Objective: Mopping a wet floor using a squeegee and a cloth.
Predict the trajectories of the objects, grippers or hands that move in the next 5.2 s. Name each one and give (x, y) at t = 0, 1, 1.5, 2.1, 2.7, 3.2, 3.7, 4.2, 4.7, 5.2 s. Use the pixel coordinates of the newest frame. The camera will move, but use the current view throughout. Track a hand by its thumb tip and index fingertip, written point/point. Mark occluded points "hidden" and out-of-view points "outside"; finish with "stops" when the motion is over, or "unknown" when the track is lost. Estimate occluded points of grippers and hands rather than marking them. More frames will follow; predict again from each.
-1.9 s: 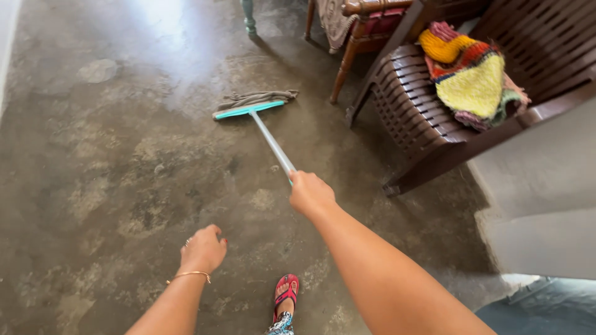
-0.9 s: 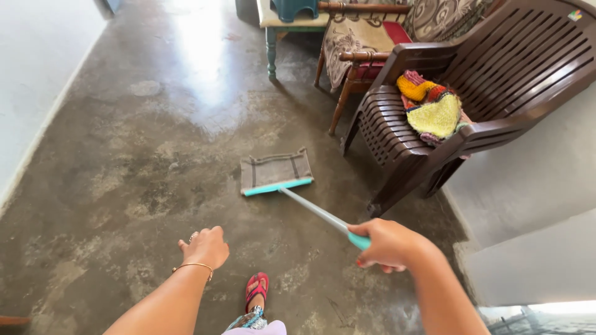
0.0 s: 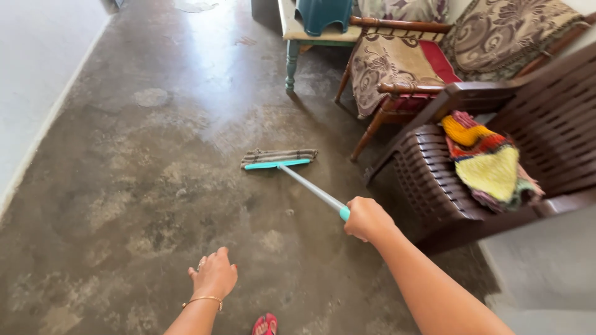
teal squeegee with grey handle: (311, 188) (338, 304) outside (291, 226) (261, 129) (250, 116) (279, 191) (280, 306) (227, 222) (152, 171)
grey-brown striped floor cloth: (278, 156) (286, 248) (295, 307) (241, 214) (229, 105) (210, 80) (233, 154) (206, 275) (166, 204) (117, 138)
left hand: (234, 268)/(225, 253) (243, 310)/(229, 298) (252, 327)/(239, 306) (214, 290)/(203, 278) (187, 212)/(171, 207) (185, 192)/(164, 182) (216, 266)/(195, 256) (234, 316)/(215, 304) (172, 319)/(154, 309) (97, 300)/(74, 293)
right hand: (352, 230)/(349, 221) outside outside (367, 257)/(343, 234) (303, 157)/(296, 151) (290, 158)/(279, 142) (329, 236)/(316, 218) outside/(325, 301) (296, 258)/(266, 222) (174, 211)/(170, 183)

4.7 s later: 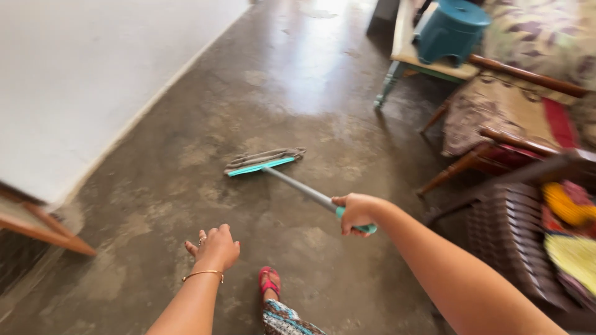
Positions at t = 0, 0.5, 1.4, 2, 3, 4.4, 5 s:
teal squeegee with grey handle: (301, 188) (255, 135) (259, 216) (233, 263) (197, 133) (83, 326) (117, 218)
grey-brown striped floor cloth: (264, 157) (241, 103) (220, 172) (158, 233) (157, 102) outside (66, 192)
left hand: (237, 245)/(226, 234) (193, 211)/(180, 201) (197, 251)/(189, 238) (170, 275)/(167, 257) (128, 216)/(117, 205) outside (59, 306)/(35, 284)
right hand: (346, 235)/(329, 200) (261, 169)/(263, 149) (298, 275)/(300, 258) (314, 316)/(308, 281) (238, 165)/(245, 167) outside/(151, 331) (166, 254)/(163, 242)

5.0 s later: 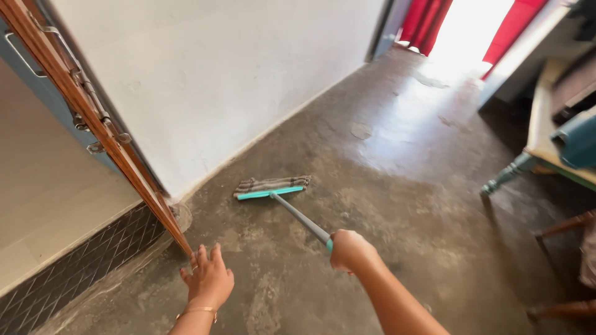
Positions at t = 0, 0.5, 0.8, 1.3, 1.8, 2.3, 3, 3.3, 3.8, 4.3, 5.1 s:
teal squeegee with grey handle: (301, 217) (292, 172) (292, 188) (245, 235) outside (269, 265) (233, 171) (248, 205) (229, 306) outside (234, 224)
grey-brown striped floor cloth: (272, 184) (272, 137) (270, 143) (224, 195) (170, 307) (212, 247) (200, 156) (209, 160) (156, 249) outside (217, 188)
left hand: (228, 271)/(214, 246) (212, 229)/(199, 210) (206, 244)/(200, 226) (155, 291)/(153, 268) outside/(168, 307) (201, 306)/(196, 281) (170, 265)/(172, 241) (162, 269)/(165, 241) (103, 328)/(110, 293) (142, 327)/(144, 294) (178, 283)/(179, 253)
right hand: (339, 262)/(330, 250) (318, 214)/(317, 206) (321, 242)/(320, 218) (270, 288)/(267, 269) outside (336, 298)/(328, 270) (266, 187)/(263, 174) (289, 258)/(287, 238) outside outside (245, 265)/(244, 257)

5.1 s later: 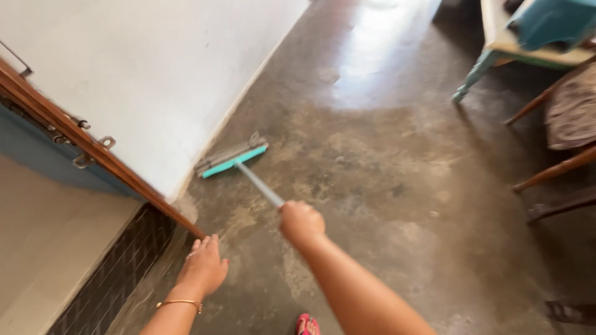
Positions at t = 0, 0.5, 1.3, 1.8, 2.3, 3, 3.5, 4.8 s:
teal squeegee with grey handle: (260, 185) (260, 181) (297, 290) (278, 315) (287, 218) (276, 186) (283, 220) (301, 269)
grey-brown striped floor cloth: (230, 154) (224, 136) (203, 236) (199, 255) (240, 194) (243, 143) (226, 163) (257, 205)
left hand: (225, 261)/(212, 235) (215, 233)/(198, 205) (211, 267)/(209, 243) (240, 271)/(238, 243) (241, 242)/(233, 220) (224, 253)/(208, 236) (209, 261)/(199, 239) (182, 209)/(189, 187)
right hand: (287, 218)/(281, 213) (294, 231)/(289, 215) outside outside (326, 238)/(330, 230) (297, 230)/(295, 231) (325, 271)/(327, 277) outside/(337, 313)

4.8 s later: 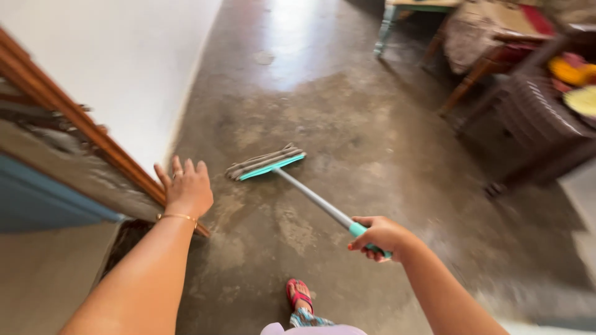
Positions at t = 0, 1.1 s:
teal squeegee with grey handle: (314, 197) (273, 169)
grey-brown striped floor cloth: (265, 160) (244, 130)
left hand: (201, 185)/(200, 166) (108, 152)/(106, 157)
right hand: (353, 252)/(349, 221) (294, 221)/(293, 195)

